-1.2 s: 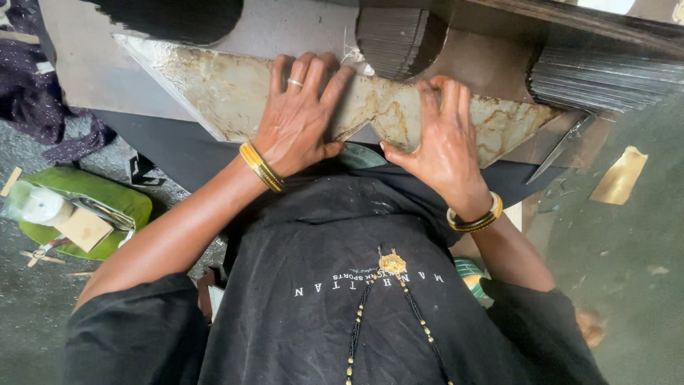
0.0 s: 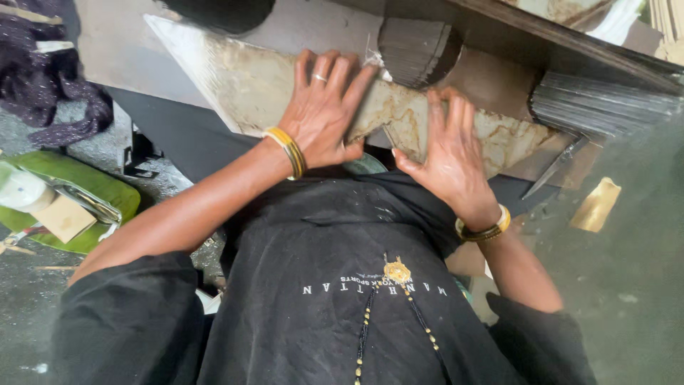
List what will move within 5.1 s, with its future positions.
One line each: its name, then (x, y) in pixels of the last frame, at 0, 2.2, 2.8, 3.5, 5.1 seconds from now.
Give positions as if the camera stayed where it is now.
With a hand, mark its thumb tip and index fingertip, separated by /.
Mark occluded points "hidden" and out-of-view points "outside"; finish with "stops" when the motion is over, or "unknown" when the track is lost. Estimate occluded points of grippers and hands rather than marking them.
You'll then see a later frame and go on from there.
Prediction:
notched metal lamination sheets: (379, 107) outside outside outside hidden
left hand: (360, 147)/(369, 64) outside outside outside (369, 75)/(415, 13)
right hand: (394, 152)/(435, 92) (526, 54)/(544, 46) (545, 57)/(563, 43) (538, 65)/(552, 41) (502, 79)/(554, 35)

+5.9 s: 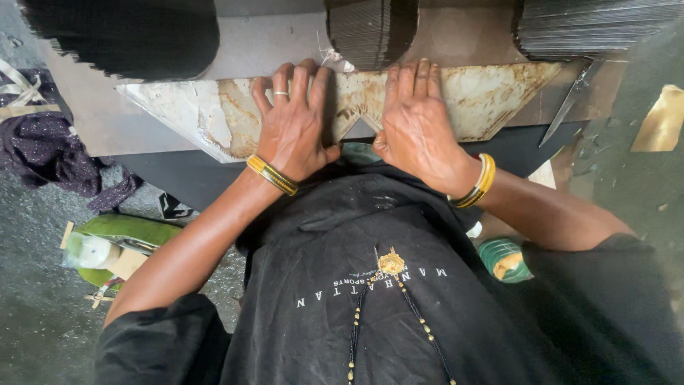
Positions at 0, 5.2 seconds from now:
notched metal lamination sheets: (355, 98) (419, 18)
left hand: (333, 152)/(320, 69) outside

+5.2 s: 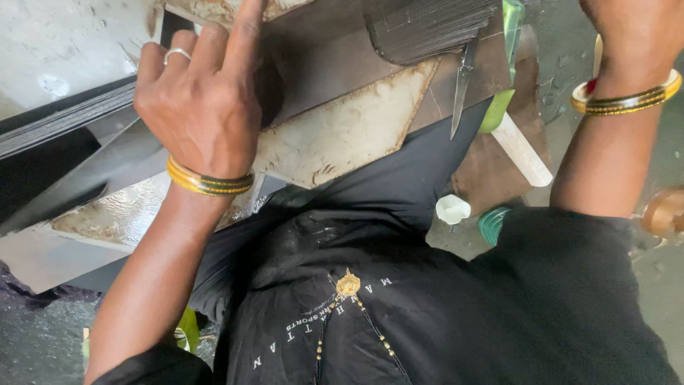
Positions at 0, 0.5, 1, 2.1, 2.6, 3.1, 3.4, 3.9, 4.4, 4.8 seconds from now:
notched metal lamination sheets: (262, 75) (255, 70) (241, 64) (247, 61) hidden hidden hidden hidden hidden hidden
notched metal lamination sheets: (273, 148) (273, 148) (273, 148) (273, 148) (273, 148) (274, 162) (274, 163) (273, 159) (270, 182) (270, 166)
left hand: (220, 65)/outside (201, 76)/(211, 47) (157, 117)/(146, 86) unknown

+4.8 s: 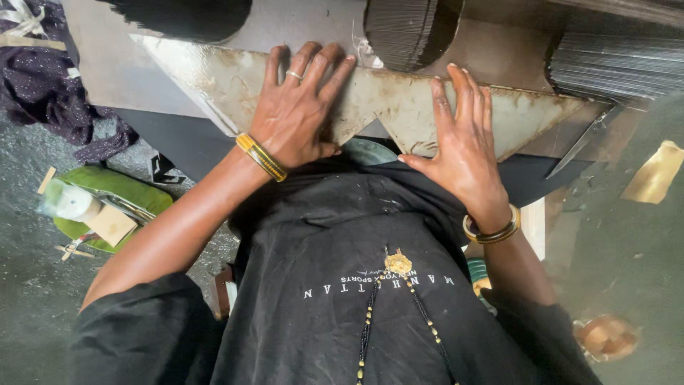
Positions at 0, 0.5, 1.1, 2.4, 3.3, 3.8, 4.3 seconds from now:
notched metal lamination sheets: (374, 94) (371, 98) (337, 130) outside outside outside hidden
left hand: (334, 154)/(345, 57) (344, 151)/(347, 61) (334, 127)/(346, 117) outside outside outside (312, 51)/outside
right hand: (404, 161)/(436, 80) (409, 162)/(434, 79) (428, 146)/(447, 145) (494, 24)/(511, 12) (494, 9)/outside (481, 51)/outside (462, 51)/outside

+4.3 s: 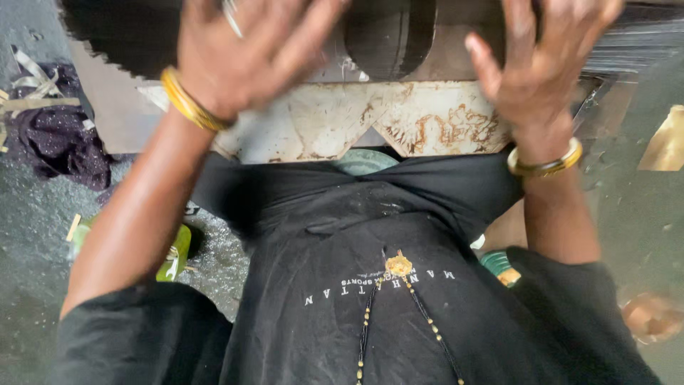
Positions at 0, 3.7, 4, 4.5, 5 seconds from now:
notched metal lamination sheets: (371, 107) (421, 31) (410, 32) (413, 25) hidden
left hand: (323, 86)/(331, 29) (406, 39)/(429, 14) (396, 40)/(419, 14) (389, 51)/(360, 17) unknown
right hand: (465, 63)/(504, 1) outside/(658, 81) (681, 84)/(655, 80) (588, 96)/outside (525, 84)/(609, 9)

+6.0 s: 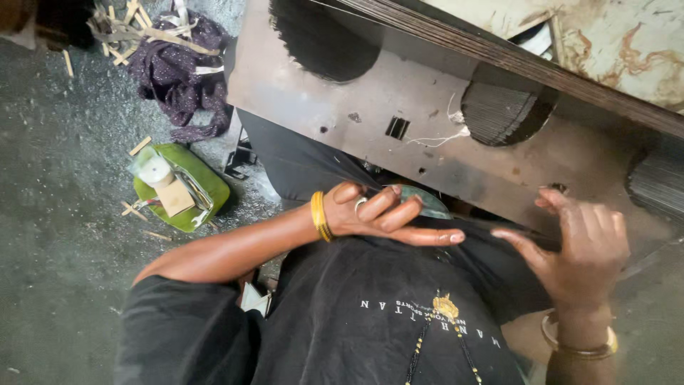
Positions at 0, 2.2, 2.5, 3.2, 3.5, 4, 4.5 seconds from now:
notched metal lamination sheets: (470, 225) (471, 65) (480, 74) (472, 72) (475, 79) (475, 66) (475, 67)
right hand: (492, 228)/(540, 198) (582, 177)/(598, 175) (575, 168)/(595, 173) (555, 175)/(594, 190) (558, 181)/(587, 184) (571, 185)/(597, 189) (569, 184)/(598, 186)

